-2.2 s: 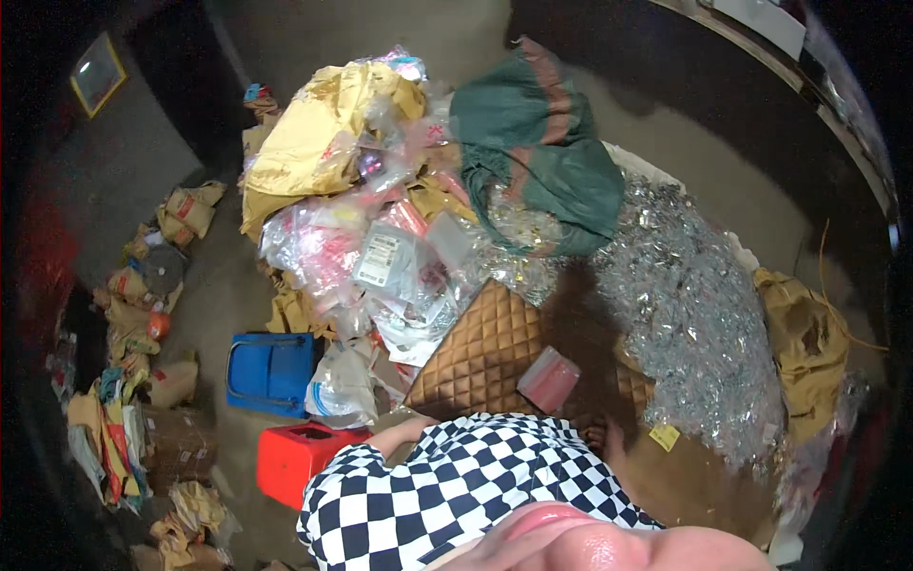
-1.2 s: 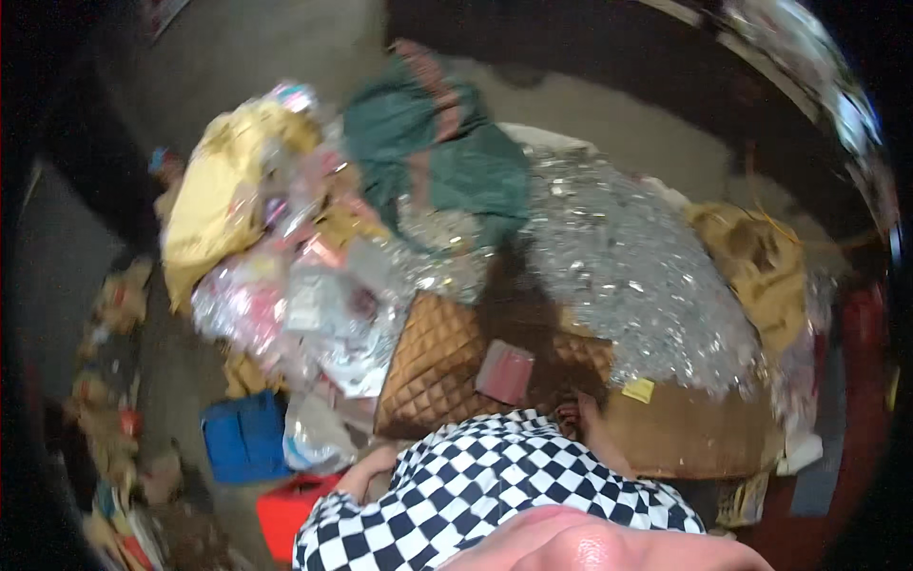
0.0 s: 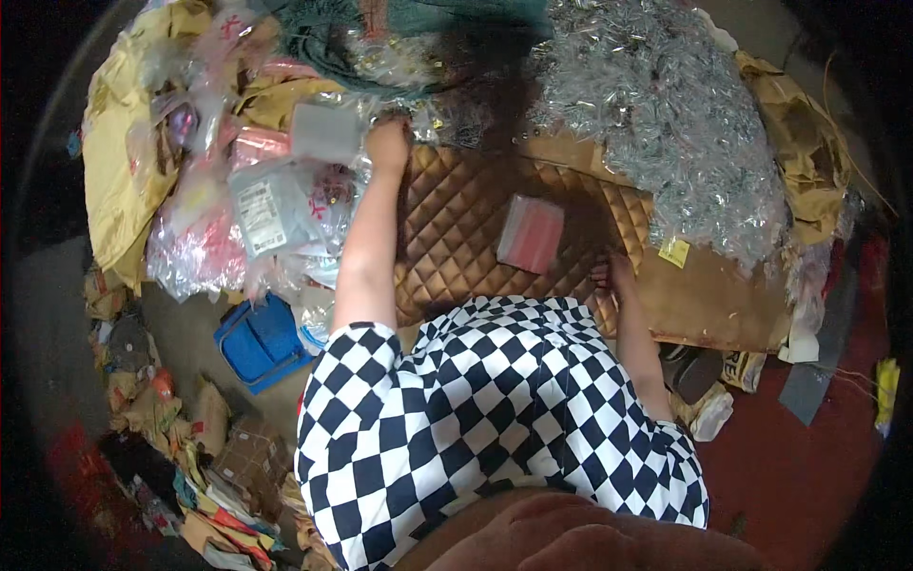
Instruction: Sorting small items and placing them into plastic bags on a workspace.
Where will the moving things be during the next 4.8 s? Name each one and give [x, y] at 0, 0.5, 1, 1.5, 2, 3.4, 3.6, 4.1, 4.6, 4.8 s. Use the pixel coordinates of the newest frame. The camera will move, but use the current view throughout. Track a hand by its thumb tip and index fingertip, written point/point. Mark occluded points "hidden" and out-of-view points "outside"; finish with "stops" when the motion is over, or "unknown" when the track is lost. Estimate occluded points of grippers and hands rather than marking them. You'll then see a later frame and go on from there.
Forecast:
small clear packet of metal parts: [394, 123] [417, 145] [516, 198] [505, 211] [468, 163] [467, 152] [470, 163] [467, 162] [472, 166] [475, 165]
left hand: [403, 123]/[399, 119] [409, 130]/[408, 126] [525, 177]/[533, 174] [508, 201]/[512, 194] [471, 160]/[468, 151] [472, 151]/[466, 147] [472, 158]/[467, 156] stops
right hand: [609, 247]/[597, 254] [553, 133]/[550, 118] [559, 182]/[553, 165] [662, 226]/[666, 228] [598, 6]/outside outside [587, 18]/[579, 6] outside [553, 70]/[549, 43] [564, 78]/[559, 58]

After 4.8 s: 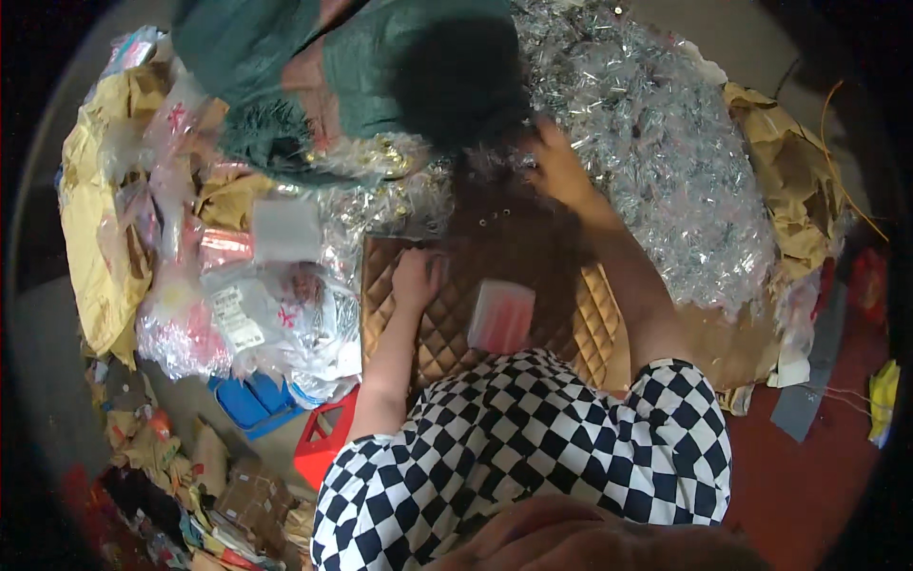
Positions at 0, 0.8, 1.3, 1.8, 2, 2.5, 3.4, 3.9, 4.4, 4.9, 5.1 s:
small clear packet of metal parts: [438, 266] [396, 280] [429, 293] [465, 336] hidden hidden hidden hidden hidden hidden hidden
clear packet of silver hardware: hidden hidden [561, 286] [491, 334] [530, 335] [564, 346] [545, 326] [567, 335] [581, 344] [536, 405] hidden
clear zip bag: hidden hidden hidden hidden hidden hidden [481, 377] [476, 440] [478, 418] [542, 420] [552, 440]
left hand: [435, 261]/[432, 257] [370, 280]/[387, 262] [408, 291]/[422, 272] [448, 339]/[463, 315] [398, 343]/[388, 328] [487, 348]/[491, 321] [451, 345]/[452, 336] [448, 381]/[436, 381] [424, 389]/[445, 366] [511, 417]/[540, 414] [526, 432]/[554, 435]
right hand: [529, 161]/[522, 138] [502, 164]/[509, 152] [577, 296]/[579, 270] [475, 347]/[479, 318] [527, 350]/[525, 329] [568, 342]/[565, 332] [543, 331]/[553, 311] [567, 347]/[572, 323] [582, 359]/[592, 335] [555, 409]/[553, 398] [562, 423]/[556, 408]

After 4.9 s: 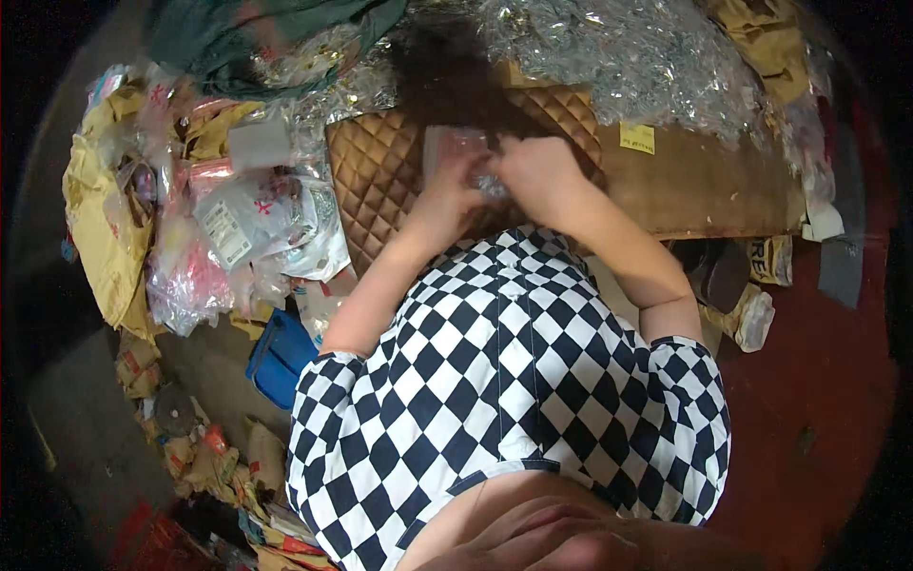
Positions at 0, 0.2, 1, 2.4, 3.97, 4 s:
clear zip bag: [486, 177] [507, 196] [644, 157] hidden [647, 162] [647, 162]
clear zip bag: hidden hidden hidden [395, 159] [494, 194] [499, 188]
left hand: [468, 208]/[497, 190] [490, 220]/[521, 212] [432, 184]/[435, 154] [378, 157]/[377, 155] [476, 229]/[493, 218] [478, 227]/[495, 216]
right hand: [514, 184]/[507, 172] [528, 199]/[512, 179] [676, 158]/[681, 154] [406, 89]/[398, 61] [491, 190]/[487, 185] [504, 171]/[499, 166]

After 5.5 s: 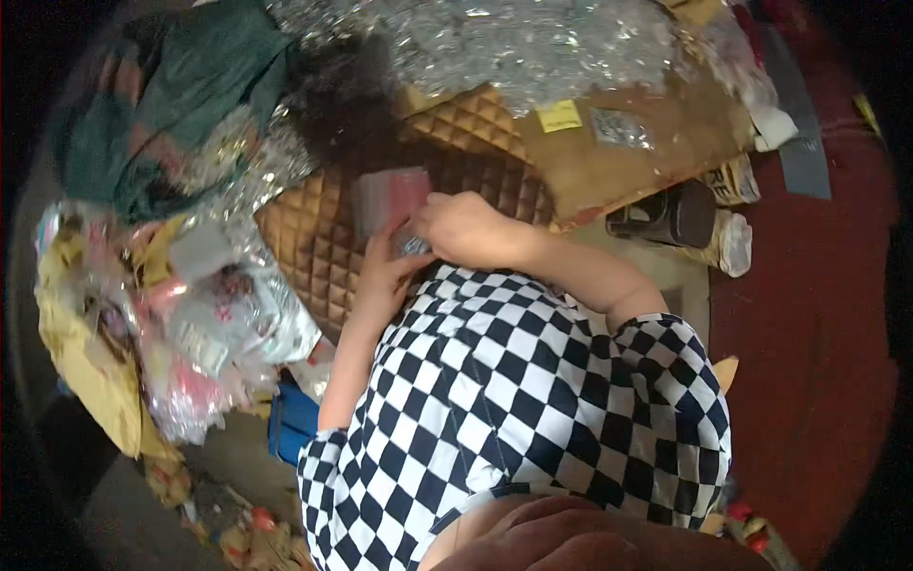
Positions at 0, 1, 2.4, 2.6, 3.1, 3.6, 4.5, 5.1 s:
clear zip bag: [411, 241] [610, 130] hidden hidden hidden hidden hidden hidden
clear zip bag: hidden hidden [262, 228] [295, 234] [296, 228] [307, 251] [321, 255] [310, 223]
clear packet of silver hardware: hidden hidden hidden hidden [319, 147] [316, 161] [320, 160] [313, 210]
left hand: [417, 269]/[430, 255] [353, 245]/[352, 230] [284, 266]/[261, 246] [300, 269]/[283, 253] [301, 248]/[295, 236] [308, 273]/[306, 266] [315, 263]/[315, 258] [316, 253]/[323, 236]
right hand: [434, 250]/[421, 237] [477, 53]/[491, 44] [318, 169]/[316, 147] [316, 165]/[292, 149] [305, 146]/[304, 136] [319, 156]/[322, 143] [341, 157]/[318, 130] [314, 204]/[307, 197]

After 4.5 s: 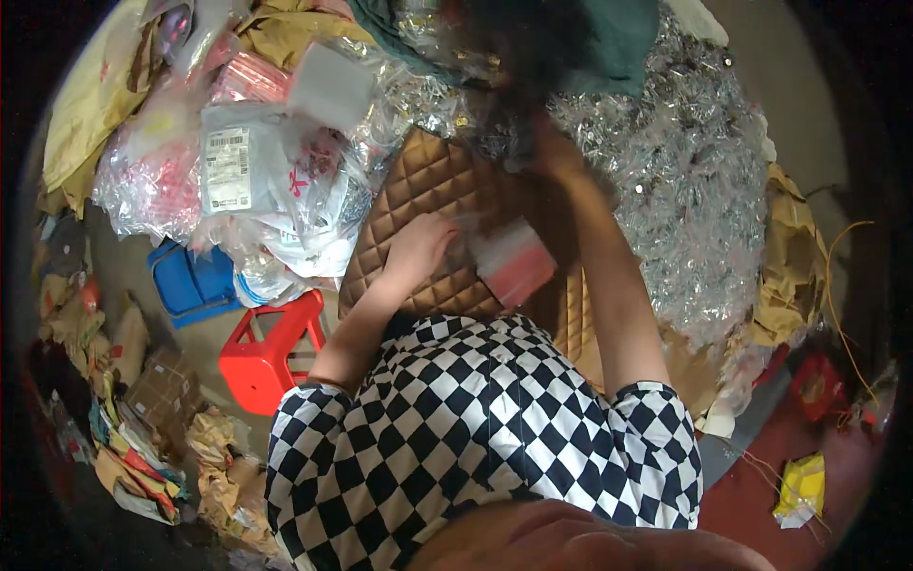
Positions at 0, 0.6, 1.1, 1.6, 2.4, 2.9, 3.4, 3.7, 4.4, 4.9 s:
clear zip bag: [462, 236] [518, 232] [546, 320] [564, 360] [633, 344] [676, 359] hidden hidden hidden hidden
clear packet of silver hardware: [511, 138] [543, 237] [549, 324] hidden hidden hidden hidden hidden hidden hidden
clear zip bag: hidden hidden hidden hidden hidden hidden [526, 246] [515, 252] [473, 188] [444, 189]
left hand: [451, 235]/[454, 230] [486, 251]/[511, 251] [517, 347]/[531, 344] [541, 372]/[558, 377] [518, 273]/[545, 250] [500, 261]/[505, 255] [518, 235]/[518, 232] [497, 240]/[496, 225] [457, 237]/[451, 193] [433, 212]/[437, 197]
right hand: [528, 161]/[540, 120] [553, 239]/[551, 221] [563, 326]/[568, 299] [581, 381]/[586, 349] [657, 370]/[657, 364] [680, 257]/[693, 257] [682, 253]/[688, 242] [577, 145]/[594, 127] [520, 156]/[523, 123] [535, 145]/[535, 128]

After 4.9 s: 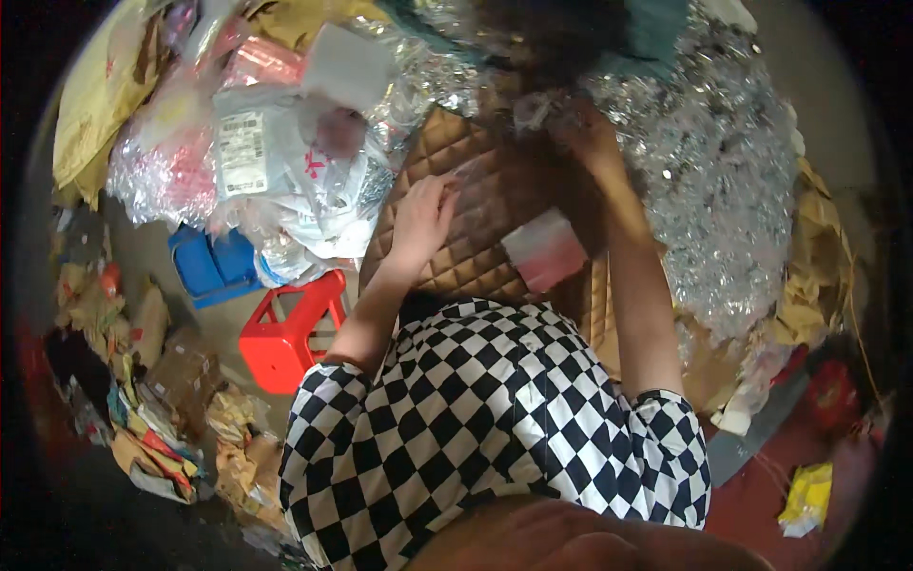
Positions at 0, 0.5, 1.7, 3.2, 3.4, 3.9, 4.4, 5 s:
clear zip bag: [465, 173] [591, 252] [676, 357] hidden hidden hidden hidden hidden
clear packet of silver hardware: [536, 111] [607, 251] hidden hidden hidden hidden hidden hidden
clear zip bag: hidden hidden hidden [524, 242] [511, 238] [465, 172] [489, 163] [557, 239]
clear packet of silver hardware: hidden hidden hidden hidden hidden [512, 116] [595, 169] [607, 267]
left hand: [454, 197]/[458, 181] [545, 273]/[564, 272] [517, 256]/[541, 235] [511, 230]/[520, 227] [504, 215]/[507, 210] [464, 191]/[460, 186] [460, 200]/[458, 162] [517, 242]/[537, 226]
right hand: [558, 129]/[559, 111] [591, 269]/[597, 247] [678, 372]/[682, 370] [511, 97]/[523, 77] [503, 115]/[512, 81] [508, 104]/[518, 87] [603, 178]/[610, 158] [610, 274]/[609, 238]

